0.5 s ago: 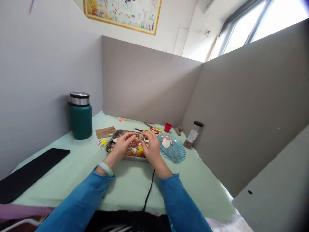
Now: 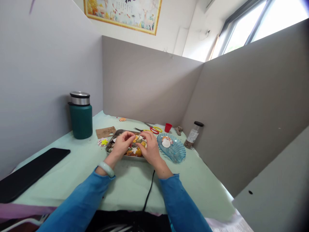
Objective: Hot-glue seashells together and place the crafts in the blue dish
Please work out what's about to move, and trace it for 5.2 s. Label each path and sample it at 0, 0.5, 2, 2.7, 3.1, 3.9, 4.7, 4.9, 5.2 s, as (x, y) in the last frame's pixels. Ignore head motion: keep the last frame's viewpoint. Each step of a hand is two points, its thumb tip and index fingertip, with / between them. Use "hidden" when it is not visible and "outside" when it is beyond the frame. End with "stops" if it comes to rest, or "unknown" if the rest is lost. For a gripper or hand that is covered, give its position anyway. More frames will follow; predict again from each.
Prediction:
right hand: (139, 142)/(140, 136) (144, 139)/(142, 135) (141, 141)/(141, 136) (137, 143)/(139, 134) (136, 145)/(138, 135) (139, 142)/(137, 134) (139, 141)/(137, 135) (140, 140)/(139, 134) (143, 139)/(145, 132)

